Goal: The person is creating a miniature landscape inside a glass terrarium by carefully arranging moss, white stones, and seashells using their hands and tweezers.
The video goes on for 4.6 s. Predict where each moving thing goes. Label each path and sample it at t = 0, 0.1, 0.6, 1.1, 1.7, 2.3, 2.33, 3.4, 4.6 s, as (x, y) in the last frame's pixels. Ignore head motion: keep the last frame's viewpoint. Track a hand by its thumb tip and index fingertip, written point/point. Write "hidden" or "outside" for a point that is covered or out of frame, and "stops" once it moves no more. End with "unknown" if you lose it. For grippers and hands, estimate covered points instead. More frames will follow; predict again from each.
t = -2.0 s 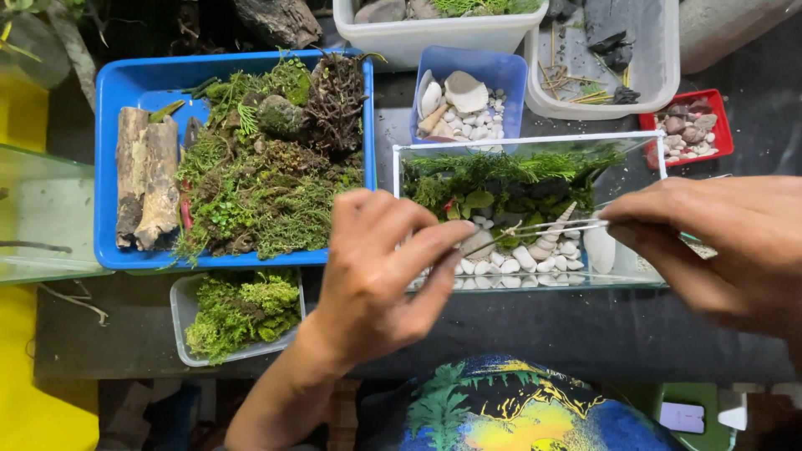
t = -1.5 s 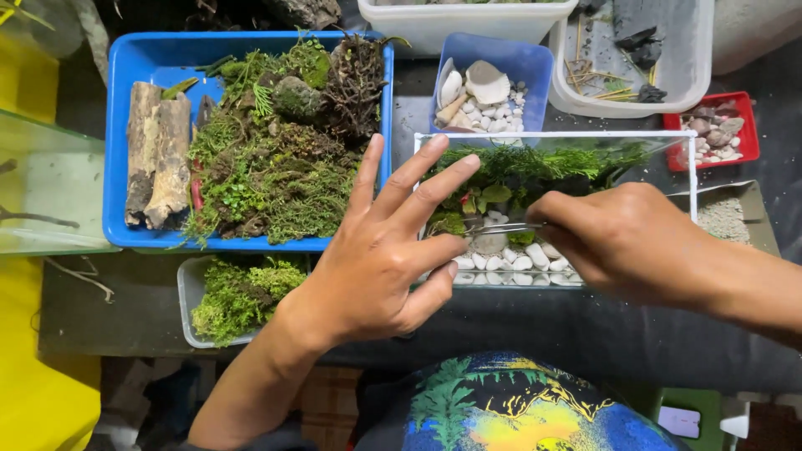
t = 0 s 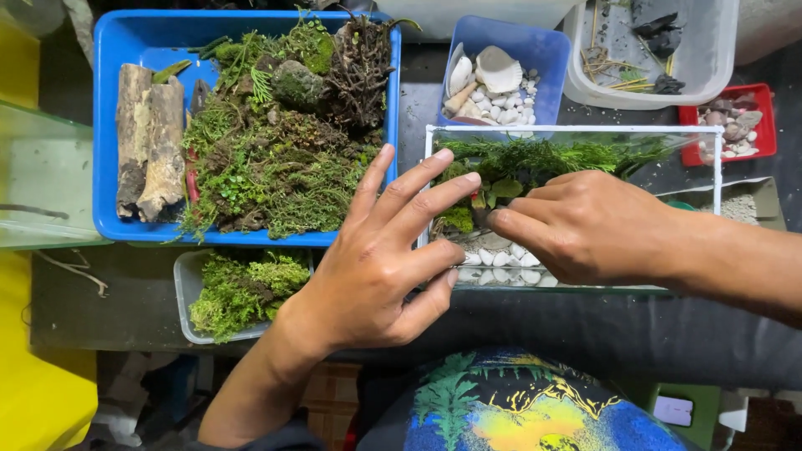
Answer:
metal tweezers: (484, 231) (482, 232) (489, 236) (481, 237) (477, 238) (460, 246) (459, 246) (502, 246) (504, 231)
left hand: (455, 269)/(451, 264) (455, 272)/(449, 267) (458, 272)/(455, 268) (434, 272)/(441, 264) (469, 283)/(427, 276) (465, 279)/(430, 275) (463, 279)/(431, 274) (464, 279)/(435, 276) (456, 277)/(459, 265)
right hand: (515, 221)/(516, 234) (517, 224)/(523, 237) (520, 230)/(528, 245) (508, 229)/(511, 242) (506, 227)/(519, 239) (492, 236)/(500, 241) (491, 237)/(497, 241) (520, 220)/(557, 238) (538, 224)/(553, 232)

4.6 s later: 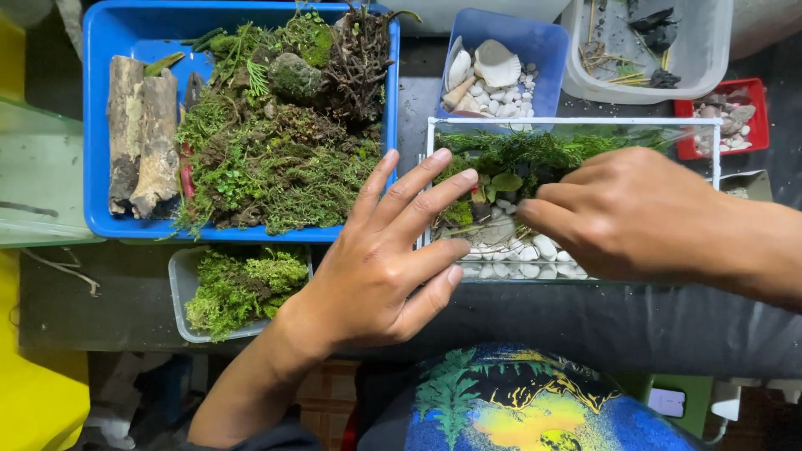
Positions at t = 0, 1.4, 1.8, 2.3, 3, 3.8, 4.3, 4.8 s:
metal tweezers: (504, 224) (597, 240) (571, 228) (545, 210) (518, 204) (480, 165) (488, 205) (495, 237)
thin brown twig with roots: (479, 248) (519, 247) (513, 241) (493, 254) (457, 239) (447, 238) (452, 234) (456, 230)
left hand: (459, 270)/(461, 258) (516, 254)/(513, 241) (506, 241)/(495, 242) (465, 265)/(463, 267) (507, 333)/(503, 319) (491, 284)/(487, 274) (494, 267)/(481, 268) (495, 264)/(487, 256)
right hand: (538, 217)/(553, 225) (629, 249)/(625, 236) (603, 237)/(598, 219) (572, 220)/(565, 232) (480, 224)/(459, 249) (442, 192)/(434, 229) (527, 270)/(505, 245) (475, 296)/(481, 292)

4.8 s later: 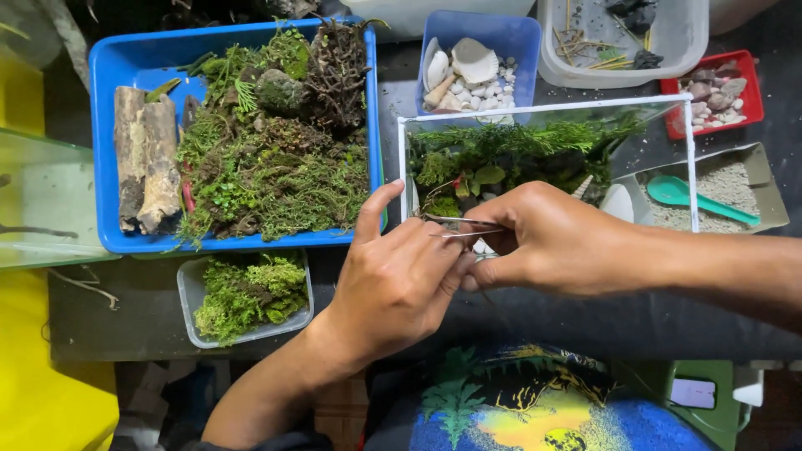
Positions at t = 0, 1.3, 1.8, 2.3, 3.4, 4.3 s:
metal tweezers: (474, 227) (481, 167) (565, 195) (530, 192) (454, 216) hidden
thin brown twig with roots: (432, 222) (470, 210) (469, 207) (469, 213) (428, 214) (431, 217)
left hand: (466, 251)/(462, 245) (478, 268)/(482, 244) (478, 266)/(481, 235) (474, 269)/(468, 253) (431, 260)/(447, 262) (437, 260)/(453, 264)
right hand: (457, 286)/(464, 281) (486, 195)/(458, 199) (581, 209)/(564, 185) (542, 199)/(543, 185) (499, 211)/(494, 215) (482, 217)/(471, 217)

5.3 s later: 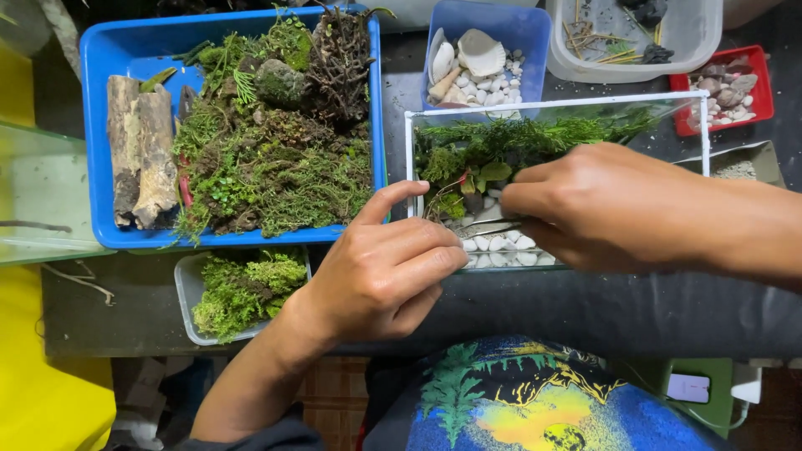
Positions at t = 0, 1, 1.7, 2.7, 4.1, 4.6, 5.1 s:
metal tweezers: (499, 225) (708, 210) hidden (710, 230) stops
green plastic spoon: (688, 186) (688, 186) (713, 192) (749, 187) (559, 220) (441, 233) (450, 235)
left hand: (434, 263)/(458, 261) (429, 265)/(456, 261) (466, 269)/(477, 241) (500, 290)/(466, 232) (462, 294)/(449, 245) (428, 295)/(427, 247) (428, 294)/(427, 251)
right hand: (532, 218)/(546, 225) (728, 220)/(728, 204) (713, 206)/(725, 201) (741, 192)/(722, 187) (581, 210)/(561, 203) (483, 215)/(479, 224) (483, 215)/(480, 226)

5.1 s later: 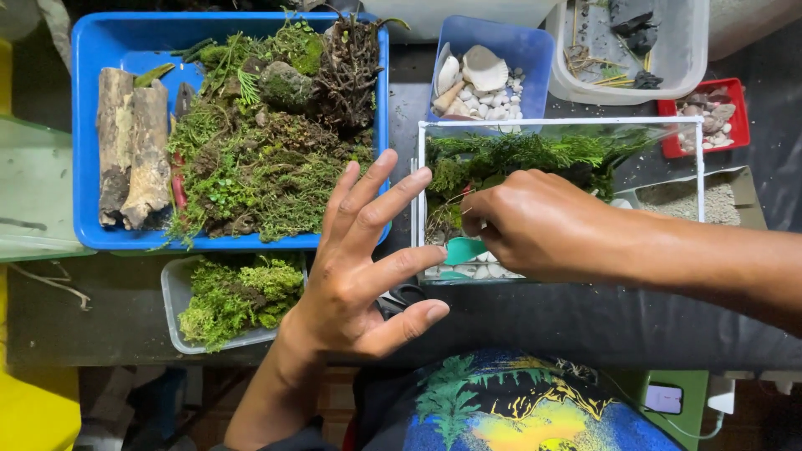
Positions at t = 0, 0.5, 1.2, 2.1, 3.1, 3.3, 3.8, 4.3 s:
green plastic spoon: (469, 249) (584, 209) (721, 206) (729, 213) (746, 217) (762, 219) (708, 214) (502, 226)
left hand: (444, 308)/(441, 265) (436, 309)/(441, 260) (468, 287)/(476, 244) (462, 275)/(465, 223) (463, 287)/(470, 230) (466, 286)/(475, 230) (462, 287)/(470, 228) (453, 289)/(464, 230)
right hand: (488, 229)/(483, 239) (634, 200)/(603, 184) (753, 209)/(747, 200) (741, 207)/(732, 201) (766, 217)/(755, 207) (783, 220)/(771, 208) (745, 211)/(722, 184) (516, 219)/(506, 215)

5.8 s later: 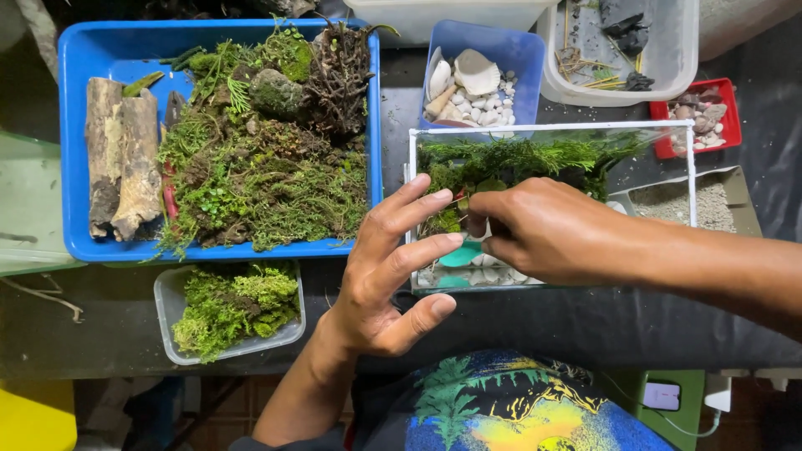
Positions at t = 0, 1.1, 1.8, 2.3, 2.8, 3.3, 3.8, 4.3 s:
metal tweezers: (686, 251) (686, 251) (686, 251) (664, 239) (775, 235) (466, 247) (461, 249) (459, 249)
green plastic spoon: (466, 252) (470, 248) (713, 215) (681, 202) stops
left hand: (449, 301)/(457, 242) (449, 303)/(456, 244) (467, 248)/(475, 187) (473, 189)/(478, 148) (466, 184)/(477, 148) stops
right hand: (486, 242)/(478, 236) (488, 239)/(487, 231) (728, 225)/(722, 214) (665, 250)/(669, 237) (760, 250)/(742, 224) (510, 231)/(518, 237) (500, 238)/(507, 239) (499, 237)/(510, 239)

